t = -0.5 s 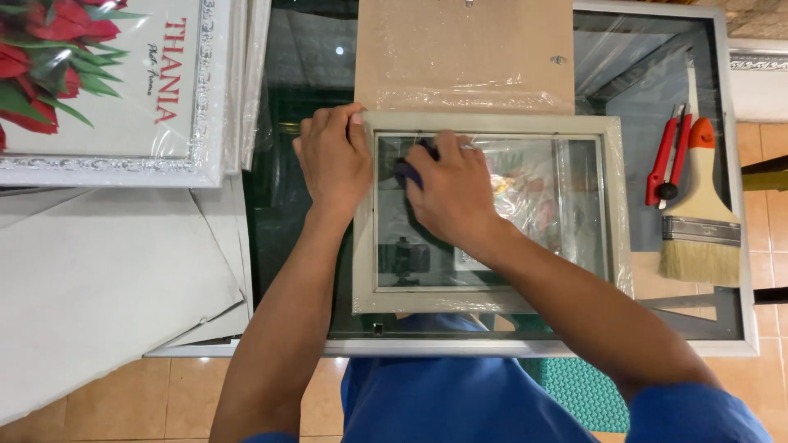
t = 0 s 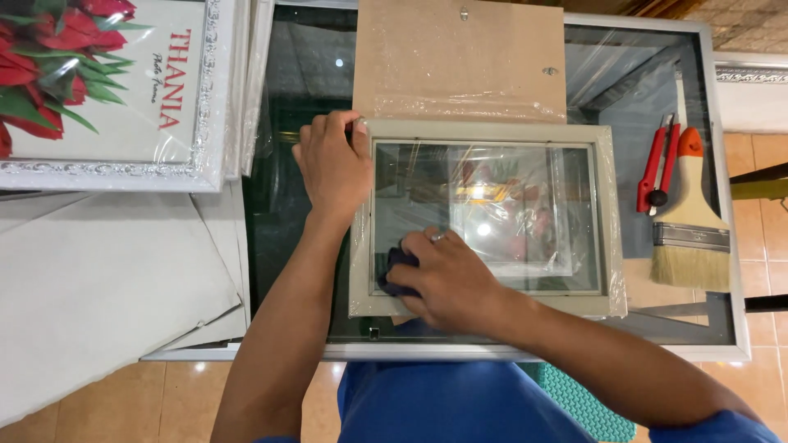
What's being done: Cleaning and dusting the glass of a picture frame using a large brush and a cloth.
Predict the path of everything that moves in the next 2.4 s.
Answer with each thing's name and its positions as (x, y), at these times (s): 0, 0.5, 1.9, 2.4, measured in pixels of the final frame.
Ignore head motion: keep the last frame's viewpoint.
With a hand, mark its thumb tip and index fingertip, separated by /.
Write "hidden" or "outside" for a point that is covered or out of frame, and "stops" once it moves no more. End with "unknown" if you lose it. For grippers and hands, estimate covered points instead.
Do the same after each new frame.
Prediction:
dark purple cloth: (400, 269) (433, 167) (543, 213) (462, 245)
left hand: (360, 127)/(357, 121) (377, 133)/(359, 123) stops
right hand: (406, 292)/(396, 272) (438, 174)/(444, 161) (532, 218)/(546, 203) (459, 251)/(467, 236)

